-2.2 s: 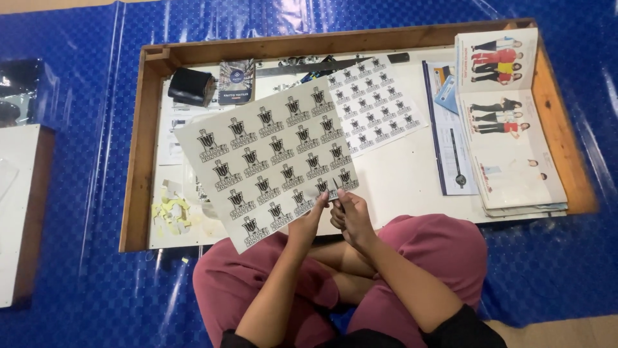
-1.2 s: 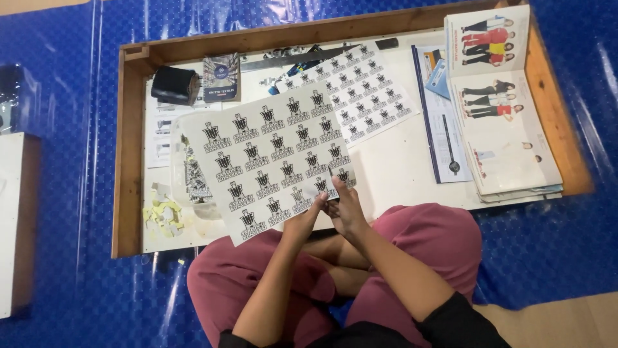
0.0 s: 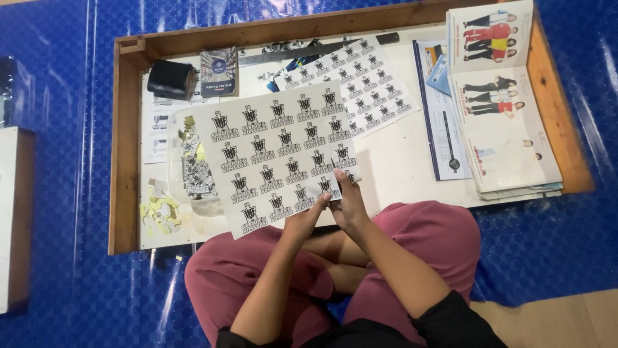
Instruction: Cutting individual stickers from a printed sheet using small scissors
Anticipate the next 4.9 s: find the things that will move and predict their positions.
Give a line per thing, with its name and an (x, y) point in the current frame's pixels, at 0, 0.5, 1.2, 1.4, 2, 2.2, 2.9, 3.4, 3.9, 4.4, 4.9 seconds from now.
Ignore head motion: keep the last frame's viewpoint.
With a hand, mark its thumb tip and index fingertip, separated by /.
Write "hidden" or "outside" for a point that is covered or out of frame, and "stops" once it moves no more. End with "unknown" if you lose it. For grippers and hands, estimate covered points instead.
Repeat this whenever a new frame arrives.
large printed sticker sheet: (276, 156) (276, 156) (274, 156) (273, 160) (274, 162) (276, 161) (295, 148) (250, 147) (262, 149) (281, 164) (280, 167)
left hand: (335, 190)/(326, 200) (331, 192)/(326, 202) (327, 195)/(324, 205) (327, 191)/(326, 204) (329, 193)/(326, 204) (327, 191)/(326, 203) (301, 171)/(308, 180) (279, 176)/(279, 200) (287, 184)/(290, 194) (317, 197)/(311, 190) (316, 195)/(308, 194)

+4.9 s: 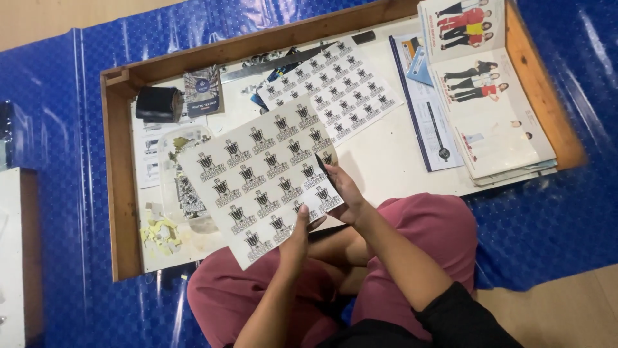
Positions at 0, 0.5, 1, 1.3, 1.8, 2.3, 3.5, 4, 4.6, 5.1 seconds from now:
large printed sticker sheet: (267, 175) (272, 181) (274, 182) (273, 179) (277, 177) (276, 178) (286, 181) (289, 179) (294, 183) (295, 181)
small black scissors: (325, 171) (327, 168) (327, 167) (326, 165) (329, 161) (327, 156) (332, 144) (334, 140) (338, 134) (336, 129)
left hand: (304, 198)/(299, 198) (316, 213)/(314, 204) (316, 222)/(303, 204) (313, 217)/(290, 203) (322, 222)/(297, 202) (320, 224)/(300, 205) (326, 217)/(311, 208) (330, 217)/(315, 208) stops
right hand: (330, 166)/(312, 174) (329, 163)/(317, 174) (332, 158)/(315, 172) (332, 157)/(315, 171) (333, 154)/(314, 168) (333, 152)/(314, 167) (343, 144)/(322, 152) (346, 144)/(328, 151) (344, 129)/(324, 138) (345, 129)/(329, 136)

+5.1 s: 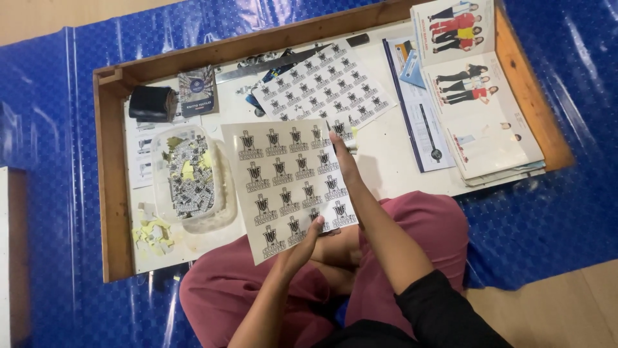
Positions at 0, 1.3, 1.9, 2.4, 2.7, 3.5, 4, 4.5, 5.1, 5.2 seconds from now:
large printed sticker sheet: (291, 185) (301, 142) stops
small black scissors: (332, 134) (330, 164) (335, 163) (344, 147) (351, 143) (324, 172) (355, 145) (355, 145) (361, 140) (364, 139)
narrow strip of stickers: hidden (340, 153) (269, 180) (297, 166) (304, 165) (307, 186) (310, 181) (309, 174) (306, 161) (307, 165)
left hand: (330, 222)/(313, 212) (302, 182)/(290, 172) (261, 186)/(260, 188) (260, 185)/(262, 180) (265, 187)/(267, 181) (311, 202)/(307, 188) (292, 206)/(289, 210) (281, 195)/(277, 198) (274, 180)/(272, 175) (275, 185)/(273, 179)
right hand: (341, 135)/(325, 141) (322, 165)/(325, 173) (334, 146)/(317, 158) (328, 149)/(339, 155) (335, 147)/(346, 151) (310, 183)/(314, 177) (336, 154)/(342, 152) (337, 151)/(343, 149) (344, 143)/(349, 143) (344, 143)/(350, 143)

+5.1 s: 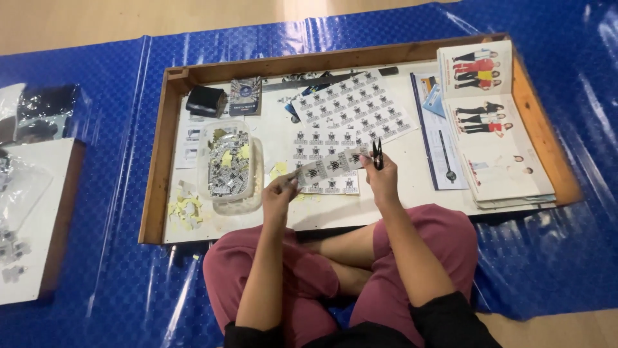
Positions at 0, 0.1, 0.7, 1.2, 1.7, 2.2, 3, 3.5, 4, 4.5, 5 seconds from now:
small black scissors: (378, 156) (381, 155) (359, 181) hidden hidden hidden hidden (368, 171) (354, 173) (357, 177) (362, 179)
narrow strip of stickers: (326, 168) (327, 171) (330, 188) (189, 288) (162, 303) (256, 233) (225, 229) (297, 211) (319, 182) (317, 178) (318, 176)
left hand: (296, 182)/(293, 178) (296, 185)/(295, 179) (313, 199)/(287, 169) (184, 263)/(182, 262) (151, 282)/(154, 280) (256, 216)/(255, 213) (222, 211)/(222, 214) (303, 198)/(302, 193) (315, 191)/(315, 187) (315, 184)/(302, 186) (323, 190)/(323, 203)
right hand: (363, 157)/(367, 158) (362, 156)/(368, 157) (341, 176)/(345, 172) (479, 238)/(479, 231) outside outside (423, 161)/(414, 165) (352, 179)/(345, 178) (341, 173)/(341, 177) (339, 177)/(344, 177) (353, 175)/(354, 177)

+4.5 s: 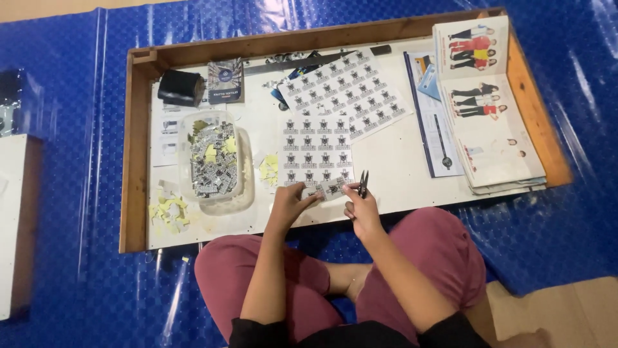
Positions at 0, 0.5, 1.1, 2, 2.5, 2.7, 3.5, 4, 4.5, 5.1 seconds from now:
small black scissors: (363, 186) (366, 185) (366, 204) (338, 215) (332, 214) (333, 214) (333, 210) (336, 212) (338, 210) (342, 208)
narrow strip of stickers: (321, 189) (320, 183) (303, 199) (305, 198) (312, 201) (315, 202) (314, 203) (317, 205) stops
left hand: (319, 196)/(305, 199) (326, 199)/(327, 212) (324, 202)/(325, 209) (321, 202)/(320, 208) (327, 206)/(325, 209) (329, 208)/(326, 208) (328, 207)/(327, 210) (333, 208)/(330, 212) (333, 212)/(331, 219) (336, 214)/(334, 216)
right hand: (344, 186)/(349, 185) (358, 181)/(358, 182) (369, 194)/(359, 200) (342, 208)/(333, 219) (335, 209)/(330, 224) (337, 209)/(331, 222) (337, 207)/(335, 221) (337, 207)/(337, 220) (340, 206)/(338, 219) (344, 203)/(341, 216)

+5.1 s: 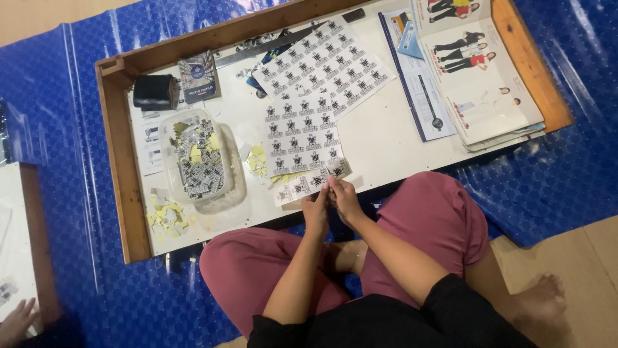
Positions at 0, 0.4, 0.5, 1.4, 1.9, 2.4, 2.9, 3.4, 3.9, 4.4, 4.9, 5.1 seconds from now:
small black scissors: (330, 181) (329, 180) (330, 180) (348, 170) (349, 171) (349, 168) (318, 183) (321, 181) (323, 182) (327, 179) stops
narrow strip of stickers: (311, 183) (311, 182) (311, 182) (311, 173) (313, 174) (309, 174) (297, 171) (302, 173) (306, 175) (311, 177) stops
left hand: (326, 187)/(325, 190) (324, 187)/(323, 190) (324, 187)/(323, 191) (314, 180)/(315, 183) (316, 177)/(317, 185) (307, 180)/(309, 188) (298, 176)/(299, 182) (304, 177)/(304, 183) (308, 180)/(306, 182) (315, 182)/(310, 181) (317, 182)/(316, 185) (316, 182)/(316, 186)
right hand: (332, 175)/(330, 189) (333, 174)/(330, 188) (333, 173)/(330, 188) (335, 171)/(337, 169) (336, 172)/(340, 170) (342, 166)/(339, 170) (319, 180)/(313, 190) (322, 175)/(317, 190) (324, 177)/(325, 191) (328, 174)/(333, 189) stops

